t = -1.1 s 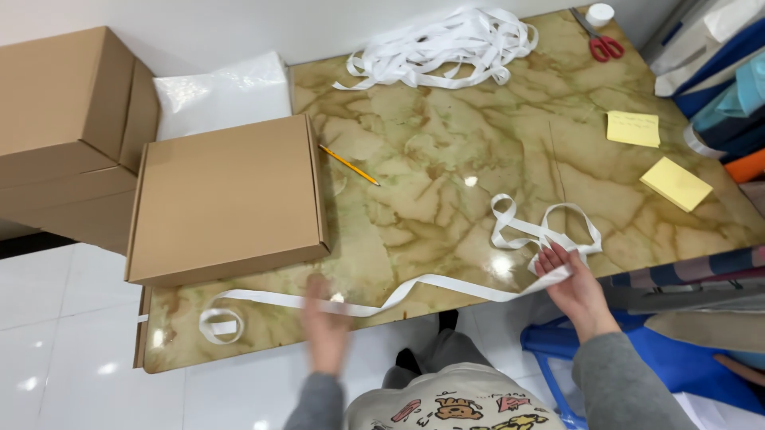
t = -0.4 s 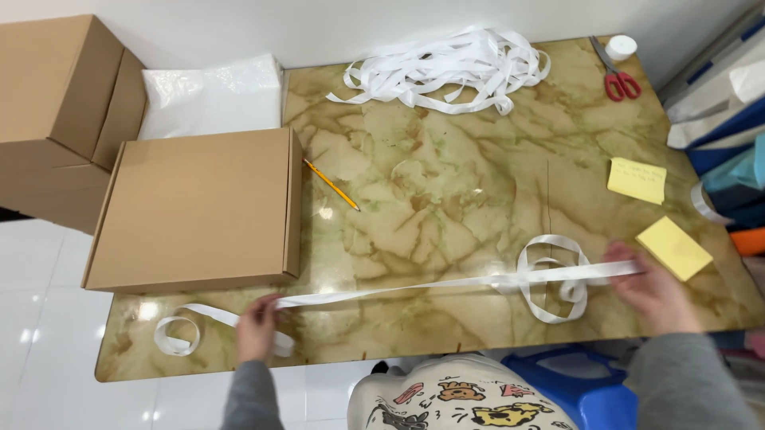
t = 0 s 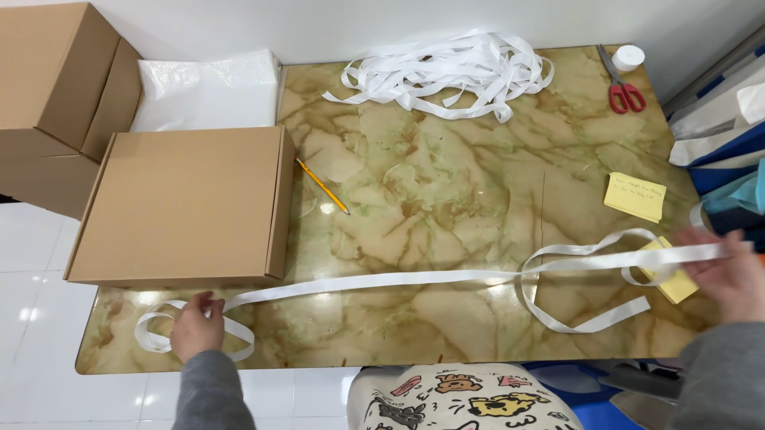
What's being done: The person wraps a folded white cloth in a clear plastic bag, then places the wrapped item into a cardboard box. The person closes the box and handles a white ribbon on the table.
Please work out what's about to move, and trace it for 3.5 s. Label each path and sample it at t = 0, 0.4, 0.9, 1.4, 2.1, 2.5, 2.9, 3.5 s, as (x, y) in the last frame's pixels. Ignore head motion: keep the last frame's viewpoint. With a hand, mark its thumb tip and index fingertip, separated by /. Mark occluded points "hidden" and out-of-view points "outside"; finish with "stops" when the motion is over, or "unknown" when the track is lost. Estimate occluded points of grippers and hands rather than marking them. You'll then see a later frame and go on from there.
long white ribbon: (412, 278) (429, 265) (440, 274) (423, 283) (435, 289) (435, 295) (423, 293) (410, 312)
left hand: (217, 300)/(212, 295) (362, 297)/(343, 275) (330, 312)/(318, 284) (324, 318)/(314, 294) (285, 309)/(261, 286) (270, 305)/(243, 291) (254, 316)/(225, 305) (157, 288)/(122, 278)
right hand: (738, 227)/(695, 226) (580, 302)/(609, 273) (653, 319)/(686, 304) (498, 289)/(504, 262) (589, 302)/(595, 277) (586, 305)/(603, 279) (505, 284)/(500, 257) (333, 272)/(336, 255)

